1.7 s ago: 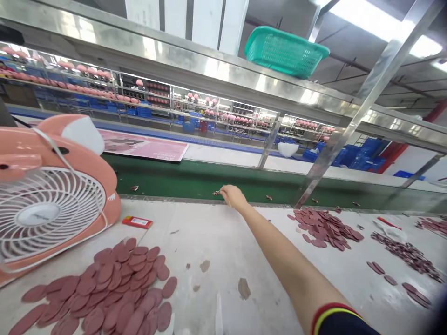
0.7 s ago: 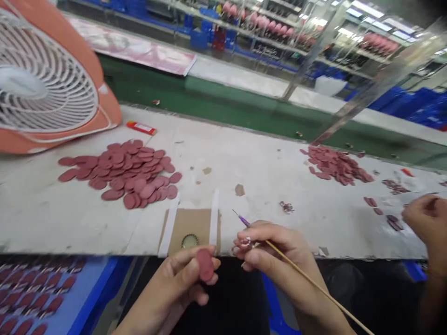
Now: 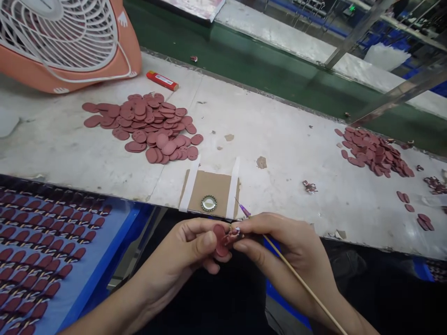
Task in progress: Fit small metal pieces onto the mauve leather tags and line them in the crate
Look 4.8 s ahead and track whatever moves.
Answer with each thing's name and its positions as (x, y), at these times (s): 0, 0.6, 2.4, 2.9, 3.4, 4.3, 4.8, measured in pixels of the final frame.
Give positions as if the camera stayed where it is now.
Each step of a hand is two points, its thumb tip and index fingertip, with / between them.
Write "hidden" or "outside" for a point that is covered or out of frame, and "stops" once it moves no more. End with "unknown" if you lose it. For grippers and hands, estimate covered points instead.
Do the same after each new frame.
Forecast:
wooden stick with purple needle tip: (297, 274) (281, 275) hidden hidden hidden (281, 278) (292, 284)
mauve oval leather tag: (221, 240) (215, 241) (217, 272) (216, 272) (214, 254) (217, 247) (219, 245)
small metal piece: (233, 234) (225, 240) hidden hidden (226, 275) (224, 241) (224, 240)
left hand: (222, 235)/(231, 237) (217, 234)/(227, 238) (229, 311)/(233, 263) (231, 292)/(228, 261) (216, 264)/(225, 249) (213, 233)/(220, 242) (218, 234)/(216, 242)
right hand: (236, 242)/(232, 232) (230, 245)/(223, 238) unknown

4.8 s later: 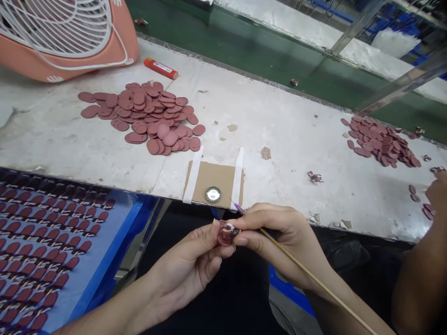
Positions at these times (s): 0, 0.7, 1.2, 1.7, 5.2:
wooden stick with purple needle tip: (305, 271) (302, 270) (280, 259) (261, 249) (261, 220)
mauve oval leather tag: (225, 234) (223, 231) (227, 255) (227, 258) hidden
small metal piece: (231, 230) (228, 229) (236, 275) (234, 275) hidden
left hand: (224, 225)/(223, 232) (223, 223)/(224, 230) (232, 278)/(233, 243) (234, 292)/(229, 241) unknown

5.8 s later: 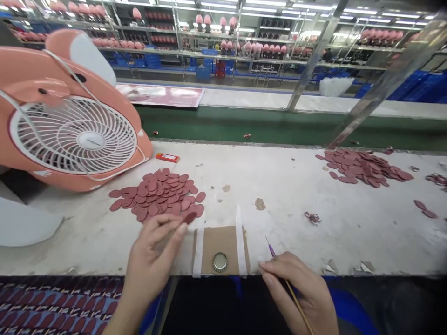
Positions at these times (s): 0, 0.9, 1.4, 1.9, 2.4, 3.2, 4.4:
wooden stick with purple needle tip: (293, 296) (292, 269) (274, 262) outside (299, 270) (290, 267) (295, 282)
mauve oval leather tag: (189, 218) (200, 313) (191, 299) (233, 295) (212, 290) (198, 287) (201, 291)
left hand: (184, 227)/(189, 225) (193, 322)/(210, 305) (187, 298)/(200, 286) (236, 298)/(240, 281) (211, 294)/(211, 277) (198, 288)/(201, 272) (203, 295)/(204, 276)
right hand: (269, 274)/(261, 268) (245, 265)/(231, 262) (233, 261)/(225, 265) outside/(271, 318) (255, 257)/(246, 261) (248, 264)/(233, 270) (253, 276)/(237, 280)

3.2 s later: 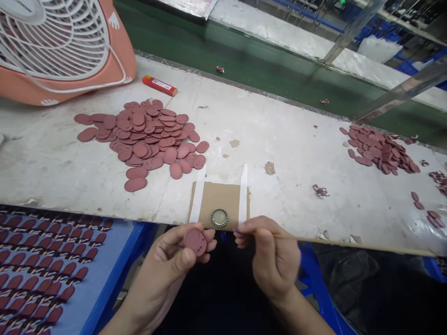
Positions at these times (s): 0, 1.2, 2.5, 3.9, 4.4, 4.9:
wooden stick with purple needle tip: (321, 242) (337, 264) (347, 290) (338, 122) (365, 170) (438, 303)
mauve oval leather tag: (195, 243) (200, 248) (224, 255) hidden hidden hidden
small metal piece: (220, 70) (220, 70) (220, 70) (220, 70) (335, 54) (303, 238)
left hand: (196, 245)/(199, 228) (202, 253)/(203, 232) (227, 264)/(226, 240) unknown
right hand: (260, 229)/(240, 232) (272, 245)/(246, 244) (275, 274)/(246, 272) (323, 75)/(316, 87) (320, 57)/(321, 62) (328, 250)/(318, 232)

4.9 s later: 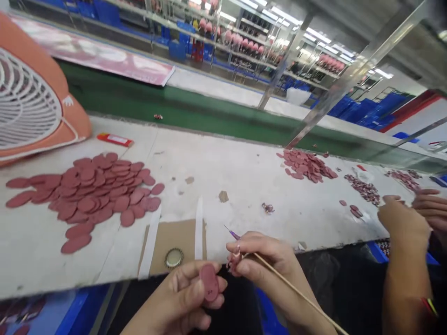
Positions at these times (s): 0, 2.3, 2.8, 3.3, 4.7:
wooden stick with purple needle tip: (290, 284) hidden hidden (220, 314) (250, 313)
mauve oval leather tag: hidden outside outside (194, 334) (195, 300)
small metal piece: (235, 260) hidden hidden outside (201, 289)

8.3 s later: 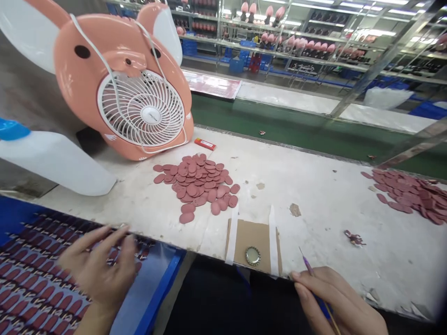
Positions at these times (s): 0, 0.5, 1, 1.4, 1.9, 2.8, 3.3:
wooden stick with purple needle tip: hidden outside outside (369, 296) (320, 265) outside (382, 297)
mauve oval leather tag: hidden (210, 259) (300, 302) (256, 293) (240, 277) (277, 294) (250, 282)
left hand: (140, 236)/(146, 226) (199, 265)/(213, 258) (301, 331)/(295, 283) (264, 300)/(258, 278) (240, 277)/(240, 260) (279, 303)/(279, 281) (251, 283)/(250, 266)

